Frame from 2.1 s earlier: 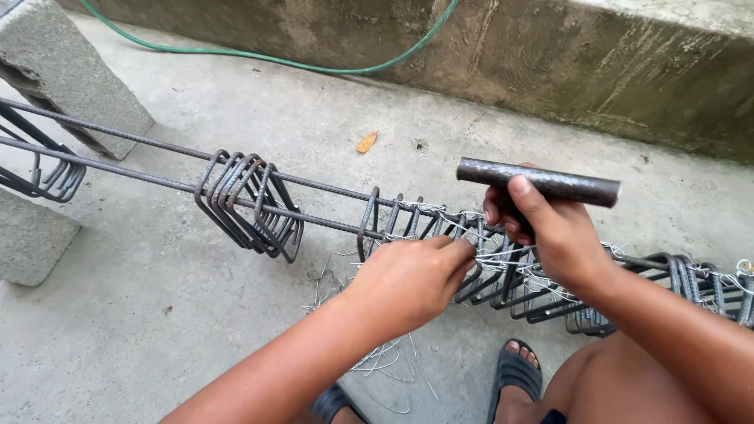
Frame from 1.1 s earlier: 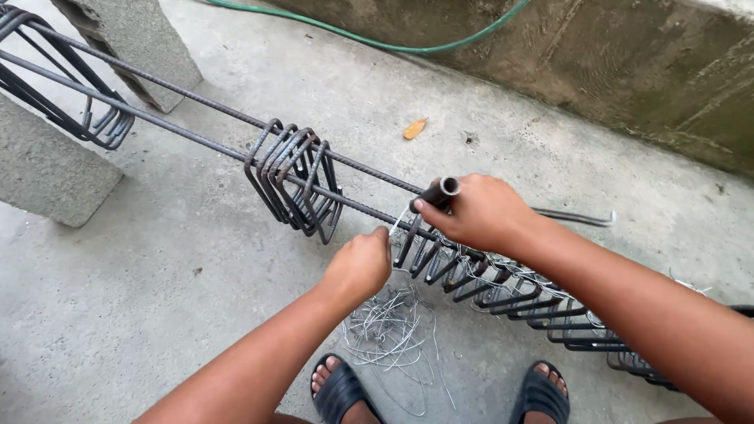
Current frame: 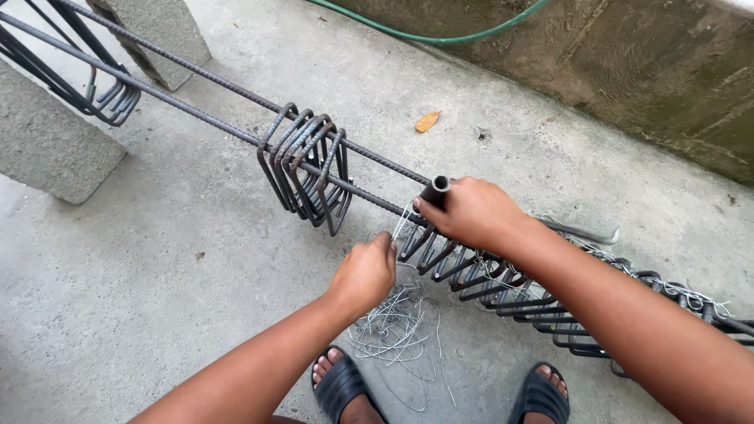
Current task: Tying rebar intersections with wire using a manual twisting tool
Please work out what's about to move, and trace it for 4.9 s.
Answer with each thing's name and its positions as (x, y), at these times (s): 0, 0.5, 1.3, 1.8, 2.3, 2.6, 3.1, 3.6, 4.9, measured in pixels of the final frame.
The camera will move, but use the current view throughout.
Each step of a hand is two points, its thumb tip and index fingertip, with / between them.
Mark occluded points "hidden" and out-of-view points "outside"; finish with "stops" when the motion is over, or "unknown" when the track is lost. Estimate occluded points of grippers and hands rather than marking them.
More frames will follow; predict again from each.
T-handled metal twisting hook: (435, 193) (433, 188) (450, 173) (625, 172) (695, 205) outside (743, 246) (734, 248) (721, 210)
folded silver tie wire: (402, 220) (407, 227) (412, 227) (542, 268) (695, 317) (742, 330) (723, 323) hidden (661, 217)
left hand: (394, 248)/(392, 259) (395, 251)/(393, 258) (400, 249)/(401, 260) (507, 284)/(502, 286) (638, 321)/(616, 331) (693, 325)/(667, 330) (686, 308)/(656, 320) (684, 287)/(666, 307) (669, 239)/(672, 212)
right hand: (421, 209)/(448, 221) (411, 200)/(441, 214) (428, 178)/(457, 211) (594, 177)/(579, 194) (696, 197)/(636, 224) outside/(694, 239) (741, 241)/(679, 256) (727, 246)/(678, 240) (666, 220)/(650, 243)

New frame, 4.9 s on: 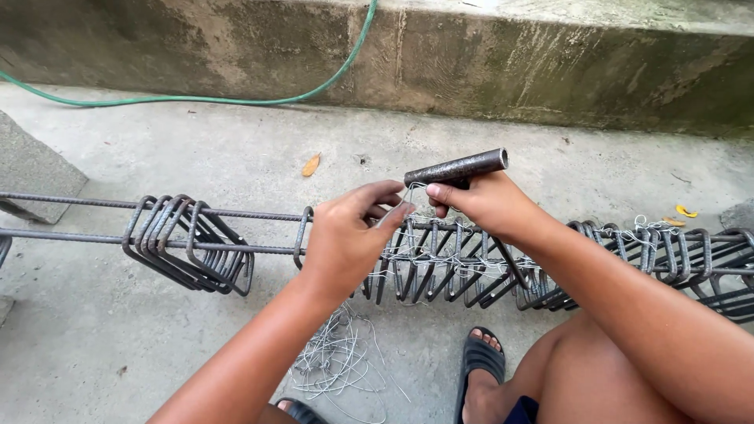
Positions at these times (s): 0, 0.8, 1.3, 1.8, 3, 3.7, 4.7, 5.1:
T-handled metal twisting hook: (457, 170) (440, 199) (489, 198) (484, 199) (282, 166) (235, 98) (391, 281) (421, 269)
folded silver tie wire: (412, 190) (396, 174) (281, 166) (299, 188) (301, 184) (302, 190) (299, 182) (312, 190)
left hand: (405, 206)/(402, 186) (385, 192)/(389, 197) (278, 175)/(270, 180) (300, 196)/(302, 202) (301, 191)/(302, 199) (295, 201)/(302, 206) (297, 199)/(299, 206) (316, 236)/(299, 212)
right hand: (429, 189)/(431, 209) (414, 218)/(432, 241) (472, 215)/(475, 210) (485, 210)/(468, 190) (289, 148)/(258, 159) (226, 80)/(206, 94) (379, 271)/(356, 243) (409, 255)/(391, 249)

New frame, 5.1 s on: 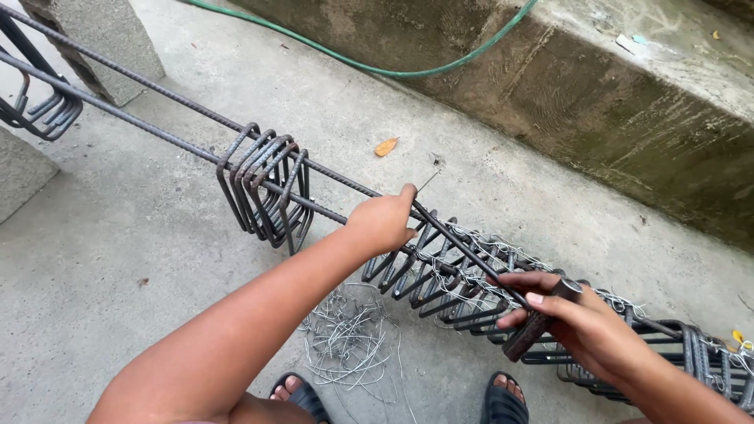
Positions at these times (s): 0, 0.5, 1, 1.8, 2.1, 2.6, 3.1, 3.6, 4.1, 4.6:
T-handled metal twisting hook: (538, 317) (536, 336) (542, 335) (561, 318) (584, 278) (591, 170) (531, 132) (484, 127) (492, 146) (464, 123)
folded silver tie wire: (424, 186) (421, 204) (416, 203) (418, 189) (423, 193) (427, 201) (430, 201) (428, 200) (410, 214) (410, 214)
square rebar stirrup: (386, 259) (386, 259) (386, 259) (386, 259) (386, 259) (386, 259) (386, 259) (386, 259) (405, 242) (408, 242)
left hand: (410, 234)/(402, 202) (408, 224)/(395, 207) (410, 224)/(389, 237) (414, 192)/(409, 195) (417, 200)/(409, 205) (418, 202)/(410, 213) (420, 203)/(410, 210) (419, 203)/(408, 205) (408, 245)/(392, 251) (411, 248)/(384, 269)
right hand: (535, 298)/(502, 281) (523, 321)/(501, 306) (528, 318)/(503, 304) (540, 298)/(523, 282) (562, 256)/(566, 250) (576, 159)/(580, 159) (524, 124)/(527, 122) (483, 116)/(484, 110) (493, 124)/(499, 130) (468, 94)/(464, 105)

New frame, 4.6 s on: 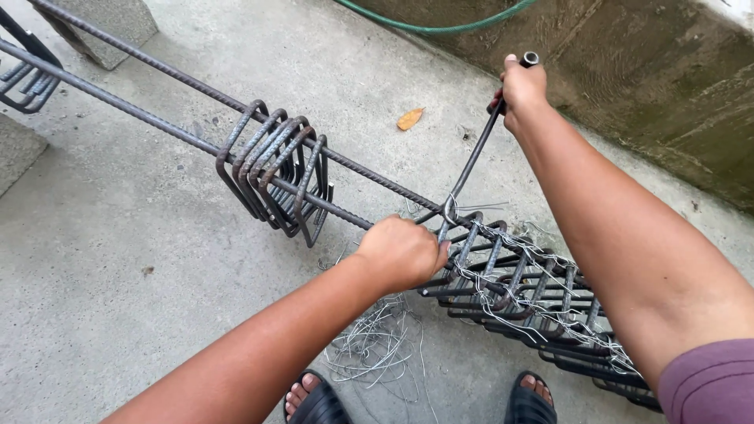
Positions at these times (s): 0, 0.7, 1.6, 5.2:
T-handled metal twisting hook: (507, 92) (385, 65) (287, 123) (493, 3)
square rebar stirrup: (439, 233) (439, 233) (417, 275) (420, 248)
left hand: (446, 244)/(413, 264) (444, 246)/(411, 266) (427, 254)/(399, 271) unknown
right hand: (514, 57)/(508, 70) (369, 53)/(373, 50) (281, 108)/(274, 99) outside

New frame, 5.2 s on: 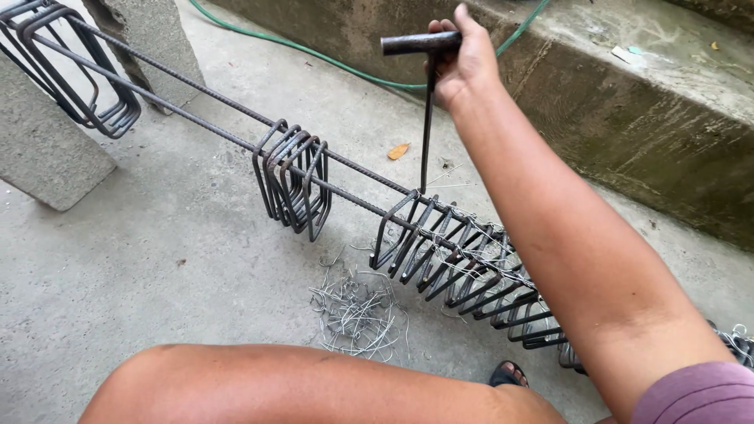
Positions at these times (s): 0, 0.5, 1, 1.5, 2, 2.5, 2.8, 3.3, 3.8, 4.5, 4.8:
T-handled metal twisting hook: (426, 47) (502, 67) (548, 128) (676, 125) (626, 223) (623, 240) (547, 171) (543, 153) (493, 157) (482, 175) (477, 181)
right hand: (467, 10)/(444, 18) (518, 51)/(506, 67) (580, 120)/(564, 131) (698, 126)/(697, 111) (661, 217)/(636, 217) (659, 232)/(636, 218) (610, 266)/(589, 253) (611, 232)/(602, 241) (560, 221)/(557, 229) (550, 233)/(550, 243) (542, 235)/(543, 249)

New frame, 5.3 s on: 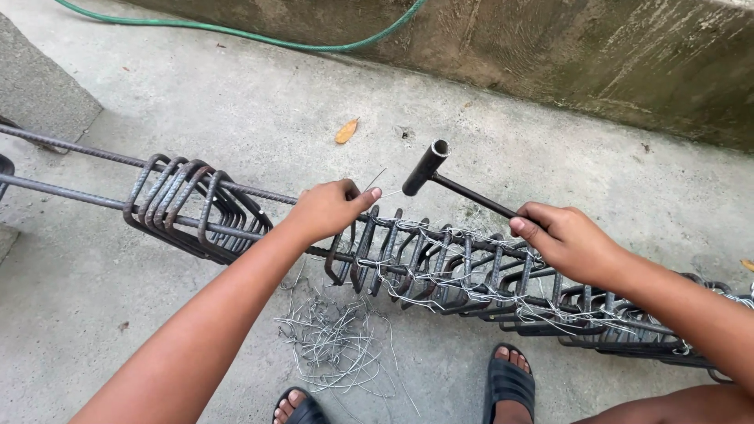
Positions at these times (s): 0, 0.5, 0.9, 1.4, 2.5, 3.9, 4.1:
T-handled metal twisting hook: (426, 170) (437, 147) (425, 152) (414, 183) (436, 137) (428, 141) (419, 172)
left hand: (377, 192)/(352, 204) (375, 194)/(358, 208) (372, 189)/(357, 202) (370, 188)/(357, 200) (361, 199)/(356, 204) stops
right hand: (514, 223)/(519, 238) (510, 219)/(507, 239) (505, 223)/(503, 242) (498, 234)/(502, 247) (504, 207)/(506, 231) (496, 212)/(501, 238) (499, 220)/(504, 244)

